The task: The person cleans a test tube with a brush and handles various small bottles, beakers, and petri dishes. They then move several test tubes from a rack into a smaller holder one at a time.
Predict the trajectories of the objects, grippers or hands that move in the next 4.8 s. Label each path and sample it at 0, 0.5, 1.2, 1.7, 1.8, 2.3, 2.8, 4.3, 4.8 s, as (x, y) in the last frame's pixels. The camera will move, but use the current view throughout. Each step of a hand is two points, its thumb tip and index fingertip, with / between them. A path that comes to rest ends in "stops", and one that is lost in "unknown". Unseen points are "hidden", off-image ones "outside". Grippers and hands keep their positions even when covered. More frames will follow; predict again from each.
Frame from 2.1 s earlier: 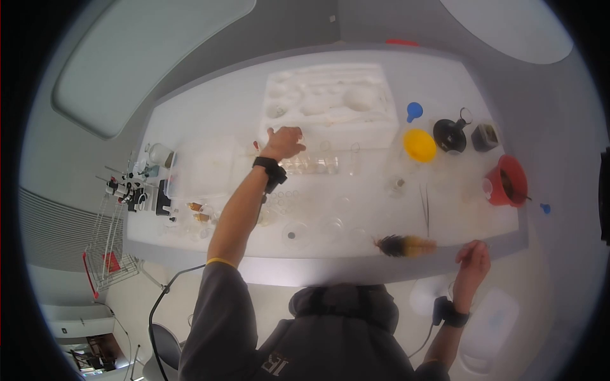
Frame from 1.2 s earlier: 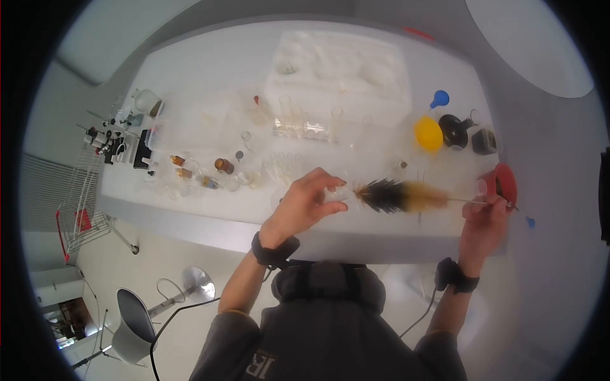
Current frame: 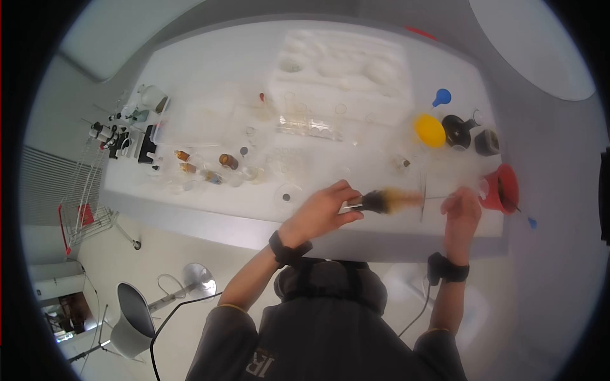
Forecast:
black and tan bristle brush: (396, 200) (427, 202) (430, 214) (421, 210) (422, 212) (427, 220) (439, 199) (370, 202) (321, 214)
large glass test tube: (346, 206) (322, 105) (309, 113) (290, 105) stops
open-ended glass tube: hidden hidden hidden (308, 115) (311, 114) (335, 106) (366, 178) (337, 206) (364, 215)
left hand: (359, 217)/(358, 199) (329, 113)/(325, 97) (319, 111)/(320, 99) (313, 121)/(317, 109) (319, 121)/(323, 108) (347, 104)/(341, 96) (372, 193)/(377, 168) (349, 216)/(356, 194) (378, 226)/(385, 204)
right hand: (471, 191)/(458, 196) (493, 219)/(481, 220) (489, 234)/(477, 233) (485, 223)/(470, 230) (486, 225)/(471, 232) (490, 238)/(476, 240) (524, 221)/(510, 220) (451, 194)/(435, 201) (419, 203)/(403, 215)

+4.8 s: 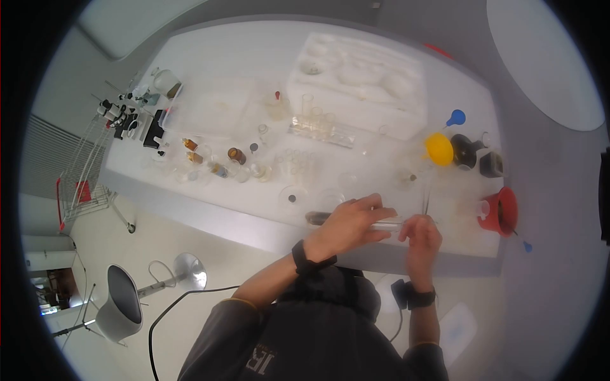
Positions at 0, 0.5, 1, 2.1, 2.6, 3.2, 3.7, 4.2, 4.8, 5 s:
black and tan bristle brush: (329, 219) (332, 216) (384, 220) (409, 220) (441, 221) (438, 247) (432, 246) (429, 245) (455, 214) (447, 206)
open-ended glass tube: (372, 225) (373, 223) (357, 220) (371, 216) (363, 137) (349, 120) (337, 118) stops
narrow glass cylinder: (376, 139) (376, 139) (376, 139) (376, 139) (376, 139) (376, 139) (376, 139) (376, 139) (405, 167) (403, 177)
left hand: (383, 236)/(392, 215) (391, 237)/(400, 216) (367, 227)/(377, 209) (372, 228)/(379, 211) (366, 148)/(365, 131) (352, 121)/(352, 107) (342, 121)/(344, 104) (381, 147)/(373, 121) (409, 177)/(416, 166) (406, 186)/(415, 176)
right hand: (425, 218)/(408, 228) (428, 224)/(412, 228) (454, 220)/(439, 224) (478, 220)/(466, 224) (499, 240)/(489, 241) (489, 275)/(478, 274) (487, 273)/(475, 272) (486, 271)/(473, 272) (506, 261)/(495, 256) (504, 249)/(493, 244)

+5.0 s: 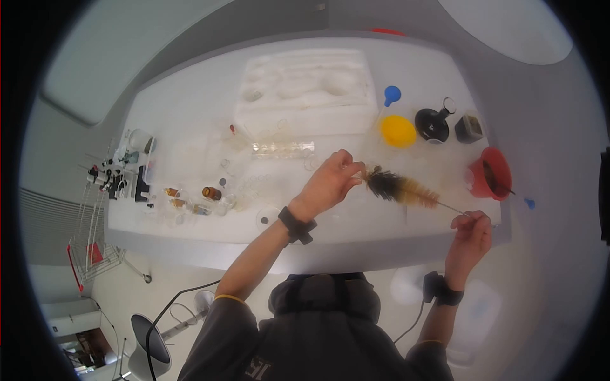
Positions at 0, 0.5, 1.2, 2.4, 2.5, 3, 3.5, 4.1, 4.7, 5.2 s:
black and tan bristle brush: (405, 190) (401, 190) (382, 193) (405, 214) (398, 220) (377, 197) (293, 104) (269, 110) (289, 139) (292, 138)
narrow glass cylinder: (351, 174) (344, 178) (353, 189) (342, 148) (342, 146) (336, 145) stops
left hand: (357, 181)/(363, 169) (353, 185)/(357, 173) (360, 196)/(363, 183) (345, 152)/(345, 142) (345, 150)/(344, 141) (344, 149)/(333, 131) (270, 164)/(262, 151) (233, 238)/(231, 234) (237, 243)/(234, 239) (251, 236)/(240, 226)
right hand: (487, 219)/(471, 217) (483, 213)/(466, 214) (450, 215)/(436, 215) (467, 237)/(452, 238) (457, 237)/(443, 240) (442, 210)/(428, 213) (343, 74)/(334, 80) (256, 70)/(264, 77) (287, 118)/(288, 124) (320, 205)/(321, 203)

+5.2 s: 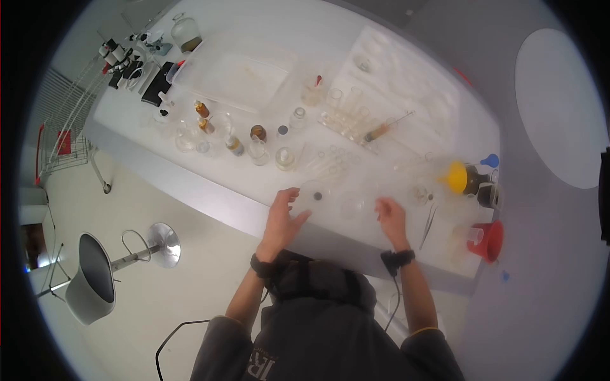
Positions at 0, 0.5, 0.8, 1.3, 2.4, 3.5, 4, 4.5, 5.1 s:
small clear bottle with black cap: (317, 195) (317, 195) (331, 204) (337, 208) (335, 208) (343, 200) (272, 187) (274, 216) (200, 160)
clear petri dish: (374, 209) (373, 225) (377, 224) (379, 204) (401, 219) (378, 204) hidden hidden hidden
left hand: (306, 210)/(298, 193) (317, 215)/(316, 196) (326, 212)/(327, 198) (331, 215)/(333, 202) (332, 216)/(332, 203) (341, 209)/(340, 196) (280, 198)/(275, 185) (268, 224)/(268, 207) (188, 173)/(181, 155)
right hand: (376, 205)/(376, 203) (366, 236)/(370, 230) (376, 228)/(378, 226) (380, 204)/(382, 203) (396, 226)/(396, 225) (370, 214)/(373, 211) (339, 225)/(340, 219) (275, 223)/(276, 209) (205, 170)/(205, 156)

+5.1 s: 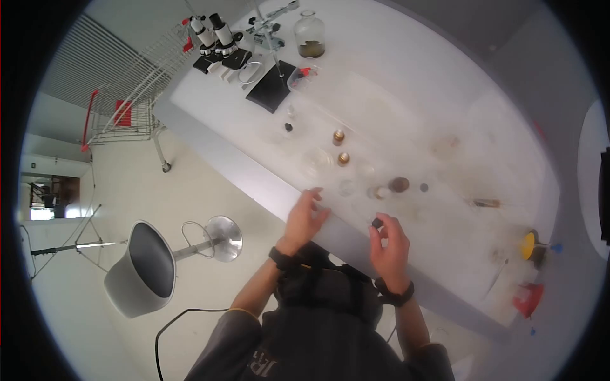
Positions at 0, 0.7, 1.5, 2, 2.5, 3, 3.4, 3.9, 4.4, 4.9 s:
small clear bottle with black cap: (377, 224) (334, 129) (289, 113) (376, 157) (360, 161) (362, 168) (363, 165) (370, 167) (375, 173) (375, 173)
left hand: (327, 213)/(322, 192) (284, 153)/(270, 126) (286, 153)/(279, 129) (274, 175)/(265, 166) (325, 197)/(326, 185) (365, 173)/(363, 164) (366, 166)/(359, 157) (369, 170)/(368, 160) (346, 211)/(340, 188) (348, 201)/(346, 179)
right hand: (371, 228)/(377, 216) (332, 136)/(338, 125) (289, 119)/(292, 113) (377, 165)/(381, 156) (384, 181)/(387, 171) (418, 254)/(422, 252) (415, 278)/(417, 277) (409, 272)/(414, 268) (418, 227)/(436, 217) (422, 224)/(435, 216)

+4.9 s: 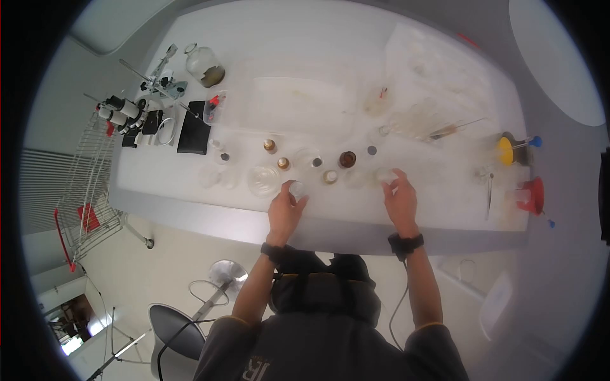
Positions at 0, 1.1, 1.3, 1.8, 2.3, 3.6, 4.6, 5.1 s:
small translucent beaker: (298, 190) (398, 210) (400, 203) (406, 186) stops
left hand: (305, 199)/(293, 181) (401, 220)/(396, 201) (404, 214)/(396, 196) (412, 195)/(400, 180) (384, 220)/(374, 203) (361, 193)/(347, 174) (364, 213)/(353, 198) (418, 229)/(432, 215)
right hand: (385, 185)/(393, 172) (421, 221)/(422, 217) (426, 219)/(428, 216) (430, 207)/(431, 204) (403, 211)/(411, 197) (387, 177)/(392, 168) (426, 211)/(429, 205) (444, 179)/(450, 167)

